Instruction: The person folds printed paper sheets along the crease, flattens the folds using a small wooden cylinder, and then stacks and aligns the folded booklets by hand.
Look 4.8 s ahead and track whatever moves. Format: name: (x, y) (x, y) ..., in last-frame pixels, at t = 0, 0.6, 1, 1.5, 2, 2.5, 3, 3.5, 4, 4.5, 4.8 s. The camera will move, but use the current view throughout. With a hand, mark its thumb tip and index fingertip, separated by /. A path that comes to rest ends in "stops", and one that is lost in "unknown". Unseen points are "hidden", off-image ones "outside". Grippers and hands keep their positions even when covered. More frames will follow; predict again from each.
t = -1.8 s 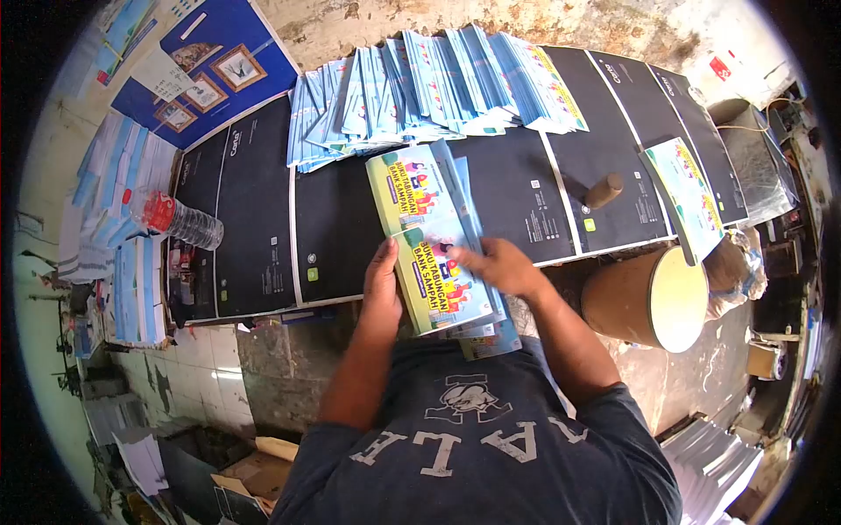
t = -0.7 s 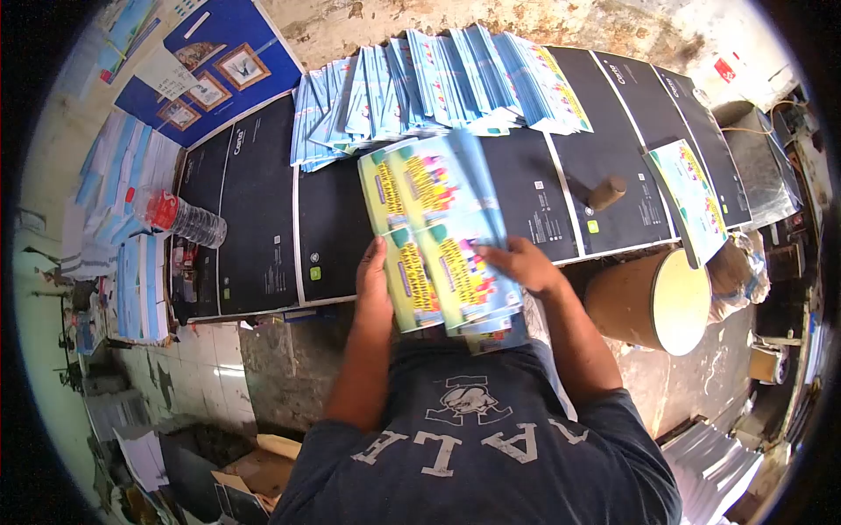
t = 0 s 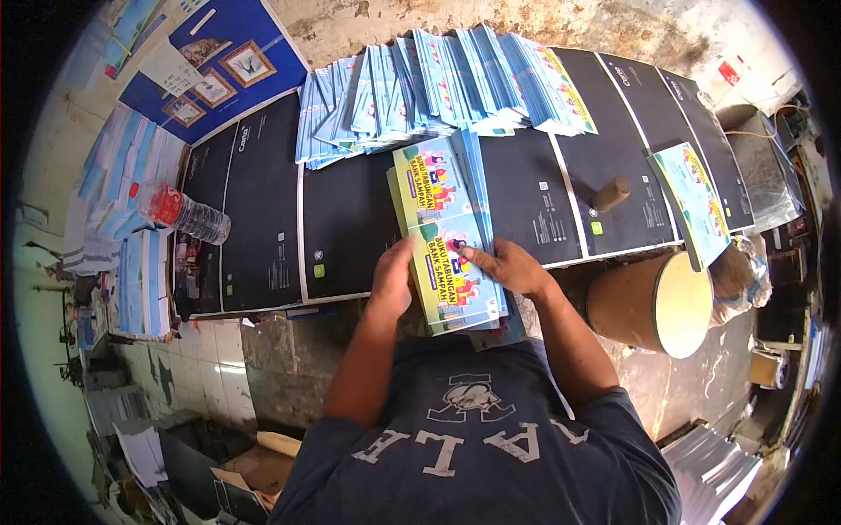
stack of blue and yellow folded booklets: (449, 239) (503, 220) (475, 228) (493, 221) (459, 235) (489, 224) (478, 222) (482, 229) (452, 238) (487, 232) (455, 237)
left hand: (412, 234)/(433, 231) (391, 237)/(405, 238) (389, 235)/(401, 236) (373, 238)/(390, 236) (402, 242)/(383, 213) (381, 238)/(365, 211) (367, 239)/(351, 217) (365, 239)/(351, 214) (413, 240)/(429, 241) (384, 241)/(392, 241) (390, 238)/(399, 235)
right hand: (466, 250)/(476, 262) (519, 227)/(517, 242) (497, 242)/(494, 248) (509, 253)/(511, 223) (489, 243)/(491, 211) (503, 231)/(513, 234) (497, 234)/(498, 248) (494, 242)/(500, 249) (477, 240)/(479, 244) (498, 241)/(503, 246) (484, 250)/(493, 255)

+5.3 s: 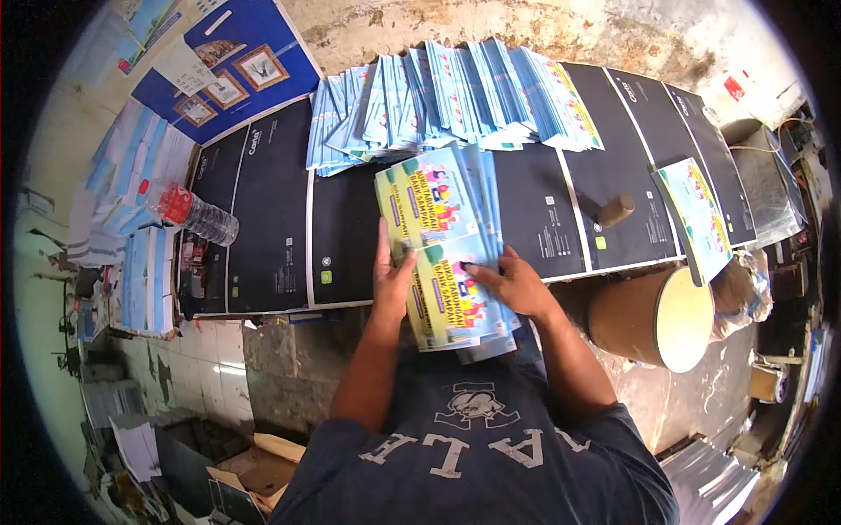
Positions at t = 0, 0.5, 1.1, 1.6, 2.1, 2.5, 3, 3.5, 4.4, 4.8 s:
stack of blue and yellow folded booklets: (444, 252) (450, 250) (464, 251) (490, 240) (484, 240) (458, 244) (453, 249) (488, 245) (478, 243) (462, 247)
left hand: (419, 254)/(387, 218) (429, 257)/(399, 222) (387, 248)/(364, 221) (375, 251)/(360, 221) (384, 255)/(373, 223) (432, 252)/(405, 217) (428, 249)/(404, 216) (369, 245)/(359, 215) (373, 241)/(361, 215) (409, 254)/(421, 244)
right hand: (468, 272)/(484, 276) (464, 275)/(483, 274) (497, 260)/(488, 262) (503, 262)/(503, 263) (497, 267)/(502, 263) (468, 271)/(488, 267) (470, 269)/(486, 267) (503, 260)/(508, 256) (497, 256)/(496, 246) (489, 254)/(497, 250)

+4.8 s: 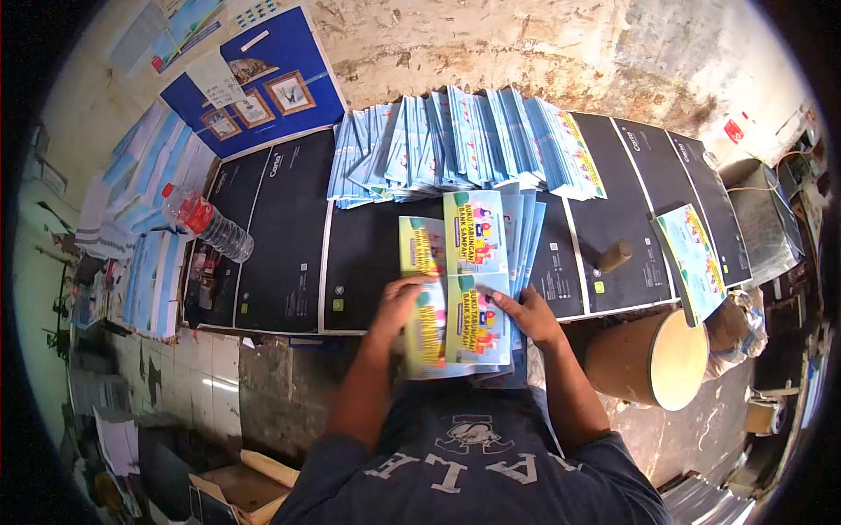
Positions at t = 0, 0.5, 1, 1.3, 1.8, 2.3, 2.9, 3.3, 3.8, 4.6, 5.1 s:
left hand: (421, 290)/(433, 281) (453, 283)/(462, 280) (396, 273)/(406, 276) (449, 280)/(451, 279) (431, 275)/(437, 278) (459, 276)/(435, 239) (441, 274)/(416, 241) (461, 270)/(460, 266) (440, 273)/(442, 269) (426, 276)/(430, 268) (441, 278)/(443, 268)

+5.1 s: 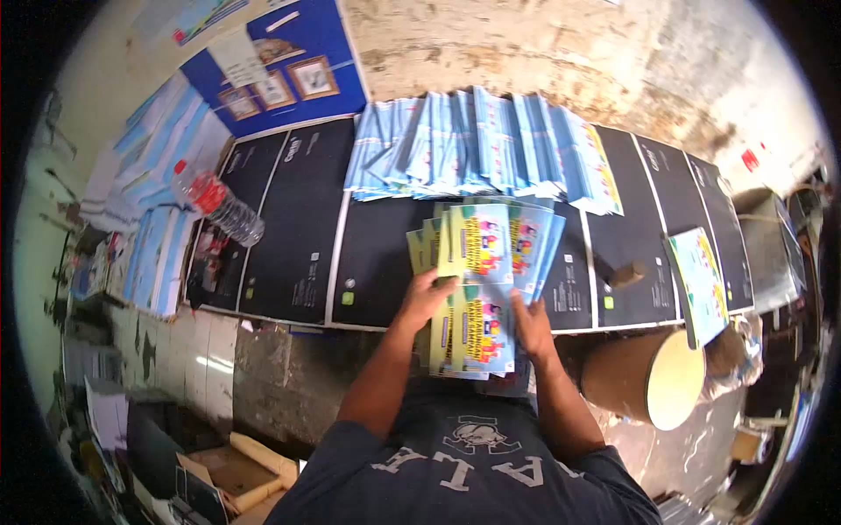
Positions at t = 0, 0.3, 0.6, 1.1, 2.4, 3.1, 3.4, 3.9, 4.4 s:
stack of blue and yellow folded booklets: (481, 286) (479, 288) (480, 287) (474, 289) (433, 295) (430, 288) (420, 290) (450, 249) (465, 265)
left hand: (456, 281)/(458, 270) (445, 278)/(448, 274) (419, 268)/(423, 266) (450, 281)/(424, 247) (429, 282)/(419, 262) (379, 290)/(358, 272) (402, 309)/(382, 290) (451, 297)/(451, 206) (456, 290)/(447, 251)
right hand: (513, 293)/(516, 291) (505, 300)/(514, 294) (503, 305)/(511, 296) (486, 313)/(518, 285) (421, 268)/(418, 237) (448, 302)/(494, 274) (409, 318)/(442, 293) (479, 275)/(462, 215) (495, 281)/(487, 248)

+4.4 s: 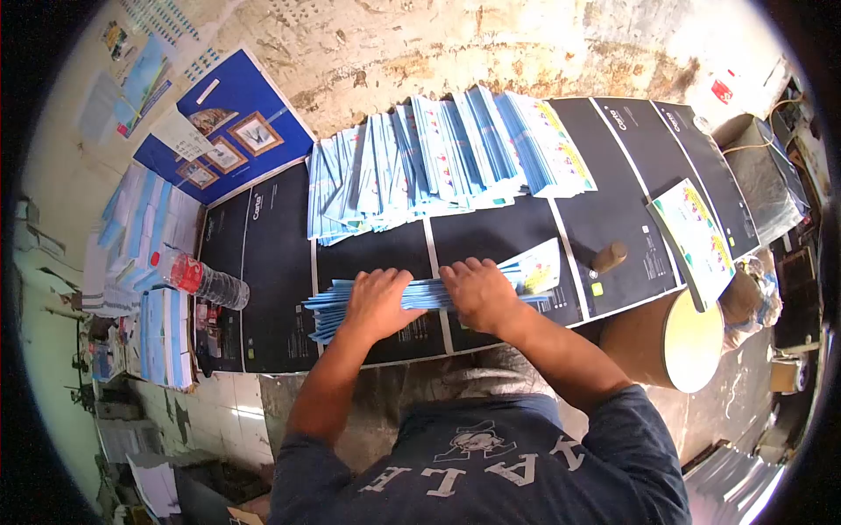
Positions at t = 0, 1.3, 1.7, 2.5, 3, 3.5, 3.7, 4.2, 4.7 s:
stack of blue and yellow folded booklets: (428, 294) (419, 293) (409, 291) (433, 281) (466, 286) (438, 291) (451, 288) (455, 298) (474, 290)
left hand: (424, 321)/(408, 284) (389, 312)/(385, 290) (336, 336)/(305, 291) (399, 340)/(355, 276) (401, 336)/(385, 275) (379, 314)/(377, 305) (393, 320)/(373, 292) (411, 331)/(387, 300) (401, 323)/(392, 303)
right hand: (463, 303)/(447, 272) (451, 303)/(459, 284) (450, 309)/(450, 271) (443, 309)/(439, 260) (438, 320)/(418, 276) (519, 306)/(507, 255) (539, 268)/(525, 237) (483, 250)/(499, 206) (402, 334)/(387, 299)

